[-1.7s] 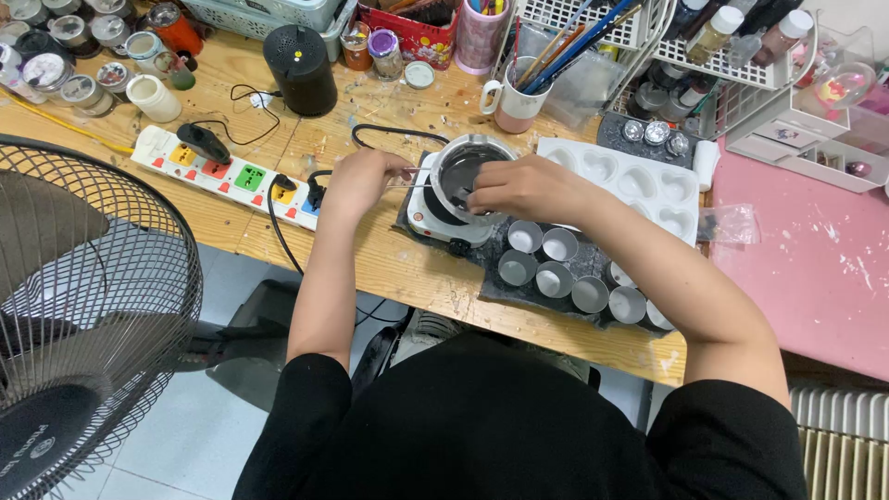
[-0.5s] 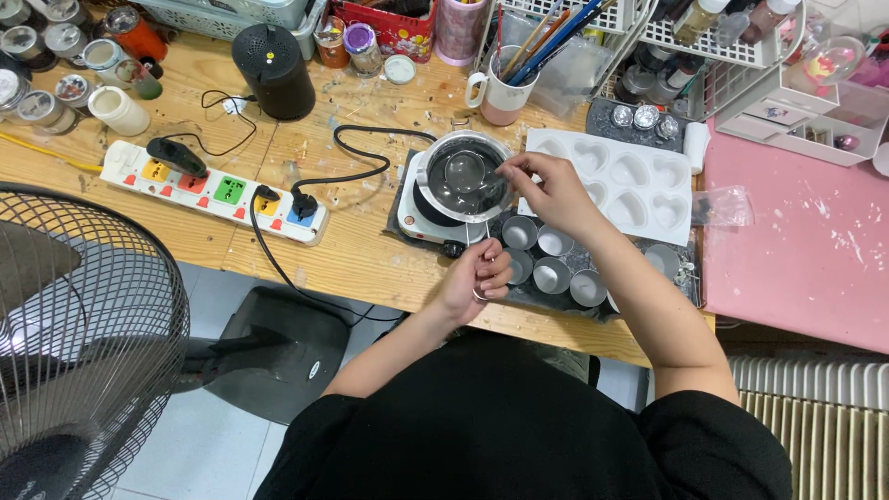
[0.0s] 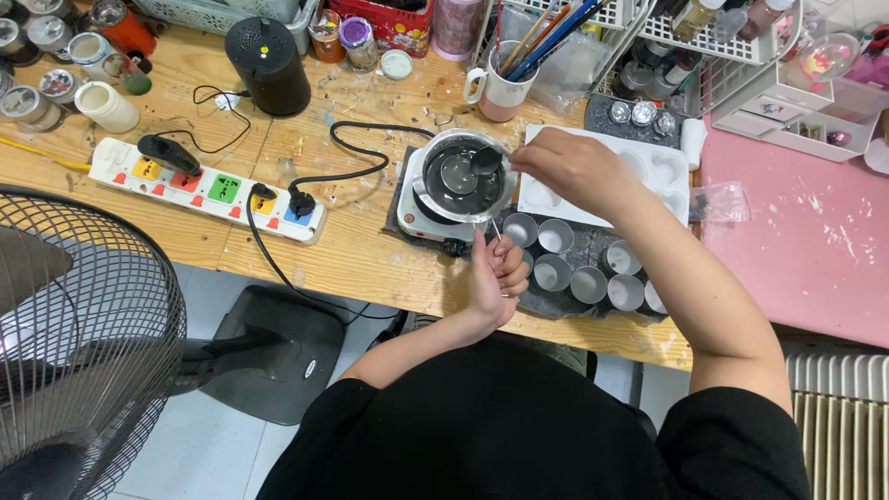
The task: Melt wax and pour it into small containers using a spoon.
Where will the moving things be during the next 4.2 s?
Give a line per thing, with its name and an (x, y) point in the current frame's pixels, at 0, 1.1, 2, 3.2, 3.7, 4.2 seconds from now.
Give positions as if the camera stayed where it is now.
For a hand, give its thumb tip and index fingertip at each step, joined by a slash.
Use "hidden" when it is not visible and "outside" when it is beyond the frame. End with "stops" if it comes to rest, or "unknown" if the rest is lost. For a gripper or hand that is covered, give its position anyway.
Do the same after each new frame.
metal spoon: (497, 158) (499, 163) (498, 165) (481, 163) (473, 173) (483, 162)
left hand: (474, 228)/(498, 257) (415, 212)/(412, 243) (407, 206)/(399, 236) (451, 228)/(457, 261) stops
right hand: (518, 174)/(519, 163) (532, 167)/(544, 160) (512, 198)/(491, 196) (492, 181)/(488, 173) (479, 194)/(481, 185) (501, 161)/(497, 163)

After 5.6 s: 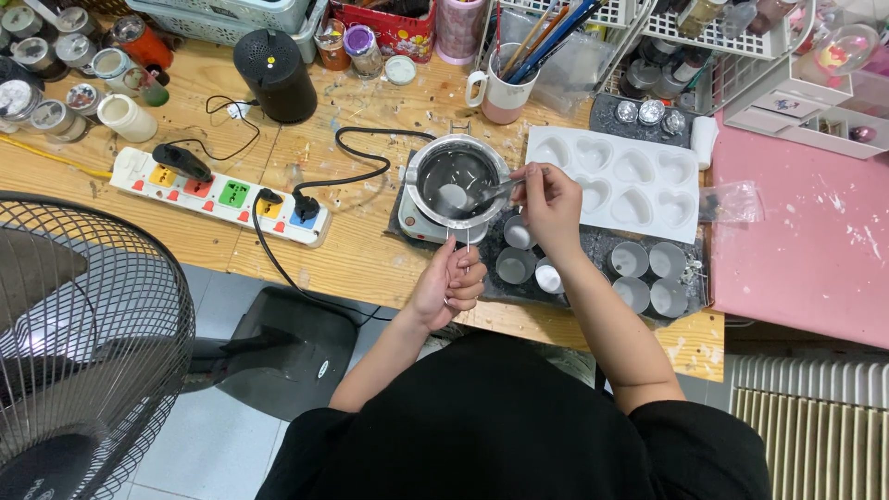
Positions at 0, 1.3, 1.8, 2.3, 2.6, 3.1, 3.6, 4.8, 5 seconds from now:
metal tweezers: hidden (716, 261) (716, 261) (718, 261) (728, 252) (733, 228) (759, 212) (458, 198) (466, 205)
right hand: (530, 166)/(514, 179) (583, 261)/(587, 247) (698, 293)/(707, 288) (701, 284)/(709, 286) (714, 269)/(724, 271) (730, 231)/(740, 232) (762, 215)/(749, 210) (476, 219)/(459, 199) (499, 238)/(468, 217)

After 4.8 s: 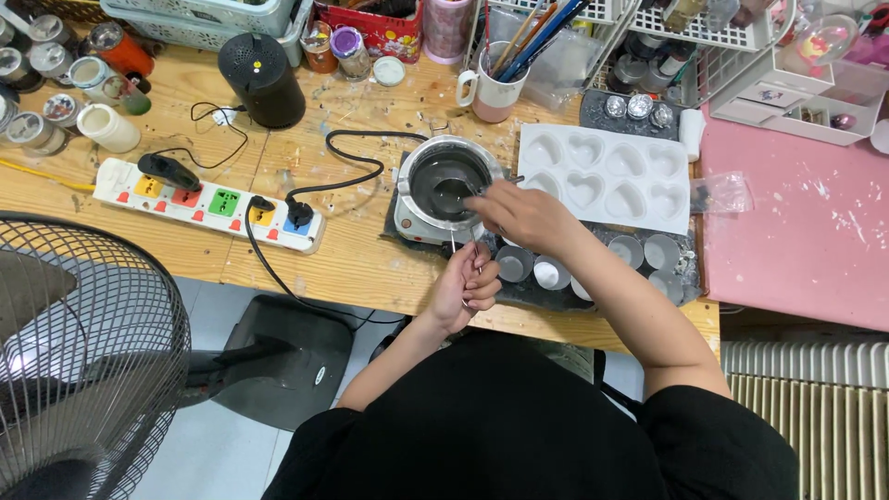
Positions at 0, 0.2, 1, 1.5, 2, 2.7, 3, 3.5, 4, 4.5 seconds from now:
metal tweezers: (476, 199) (484, 205) (502, 232) (504, 229) (536, 163) (658, 230) (656, 228) (658, 256) (662, 258) (612, 181)
small aluminium tealight cup: (450, 196) (462, 187) (466, 205) (468, 203) (483, 160) (606, 228) stops
small aluminium tealight cup: (581, 287) (581, 287) (581, 287) (581, 287) (581, 287) (581, 287) (581, 287) (581, 287) (592, 252) (527, 169)
right hand: (488, 218)/(471, 199) (511, 236)/(481, 216) (523, 256)/(497, 241) (516, 251)/(502, 240) (525, 163)/(519, 152) (648, 228)/(644, 222) (643, 229)/(647, 219) (637, 257)/(635, 243) (650, 256)/(649, 243) (602, 177)/(603, 164)

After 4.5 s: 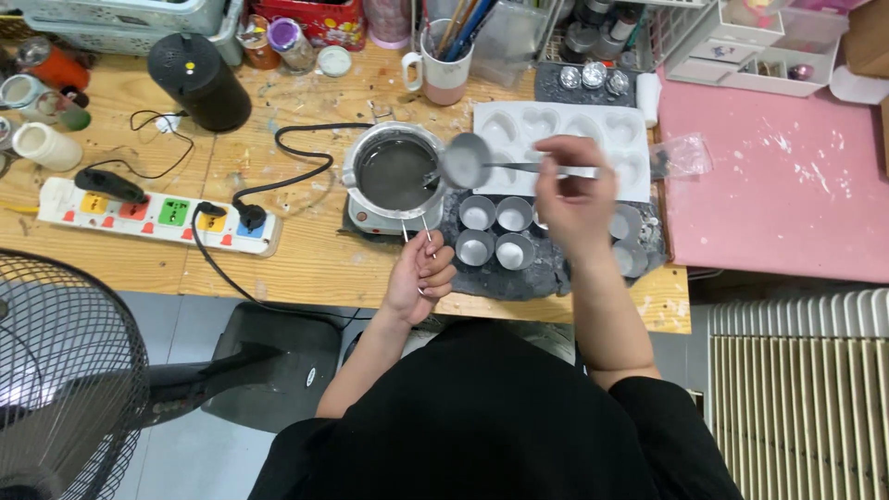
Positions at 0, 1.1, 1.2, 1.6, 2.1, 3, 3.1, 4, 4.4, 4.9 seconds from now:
metal spoon: (433, 178) (433, 178) (433, 178) (433, 178) (438, 163) (431, 155) (429, 162) (423, 192) (429, 203) (433, 188)
metal tweezers: (542, 168) (551, 226) (528, 224) (507, 216) (532, 225) stops
small aluminium tealight cup: (465, 161) (375, 181) stops
right hand: (542, 162)/(541, 149) (544, 222)/(552, 213) (529, 226)/(535, 216) (512, 212)/(514, 197) (457, 154)/(449, 150) (485, 147)/(474, 150) (479, 162)/(470, 163) (455, 209)/(448, 199) (449, 182)/(445, 182) (473, 149)/(463, 161)

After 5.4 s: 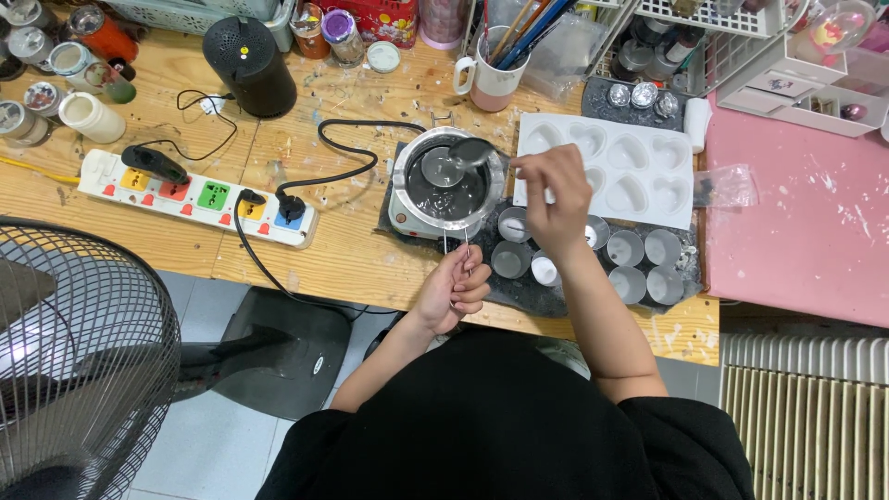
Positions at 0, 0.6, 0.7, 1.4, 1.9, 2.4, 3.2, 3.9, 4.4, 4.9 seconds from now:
metal spoon: (489, 151) (471, 171) (463, 180) (472, 184) (473, 180) (482, 179) (463, 197) (466, 179) (485, 178) (454, 167)
left hand: (463, 243)/(466, 268) (463, 244)/(465, 269) (462, 244)/(464, 269) (462, 246)/(464, 271) (462, 245)/(464, 270) (462, 246)/(465, 271) (462, 246)/(465, 271) (464, 247)/(466, 270) (465, 247)/(467, 270) (442, 238)/(462, 267)
right hand: (530, 159)/(521, 162) (483, 199)/(480, 190) (481, 206)/(475, 195) (481, 206)/(480, 194) (514, 179)/(505, 181) (492, 204)/(493, 196) (485, 219)/(475, 201) (484, 213)/(477, 199) (499, 204)/(498, 196) (463, 166)/(471, 166)

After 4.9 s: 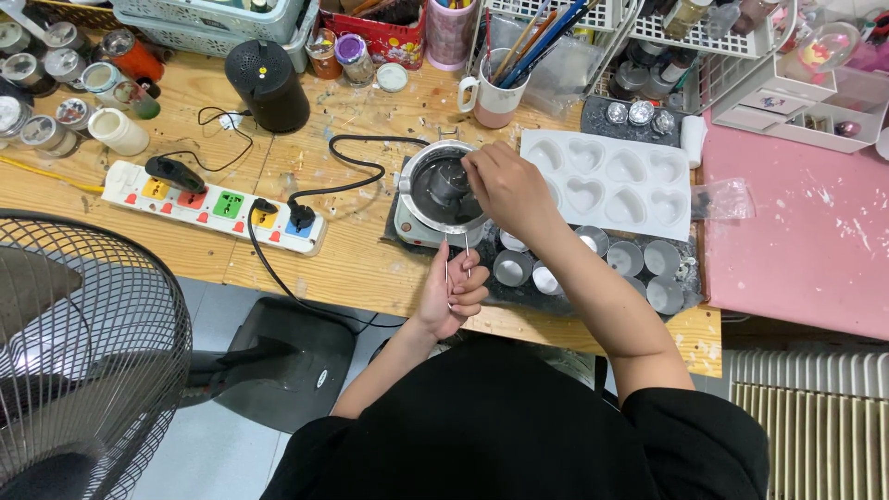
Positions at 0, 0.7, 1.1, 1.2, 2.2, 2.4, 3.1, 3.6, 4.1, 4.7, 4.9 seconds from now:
metal spoon: (457, 171) (437, 177) (453, 160) (459, 149) (480, 164) (468, 164) (472, 154) (487, 189) (475, 202) (496, 145) (506, 152)
left hand: (444, 240)/(463, 268) (440, 237)/(453, 264) (431, 232)/(438, 260) (430, 231)/(437, 258) (442, 234)/(455, 261) (444, 235)/(456, 261) (445, 235)/(457, 263) (448, 238)/(461, 265) (451, 236)/(467, 263) (425, 228)/(429, 256) (424, 229)/(428, 257)
right hand: (465, 169)/(473, 169) (434, 155)/(439, 150) (470, 167)/(466, 158) (484, 164)/(474, 158) (499, 178)/(493, 166) (503, 168)/(483, 161) (519, 166)/(494, 160) (521, 211)/(507, 198) (489, 196)/(489, 191) (534, 176)/(521, 162) (543, 187)/(529, 171)

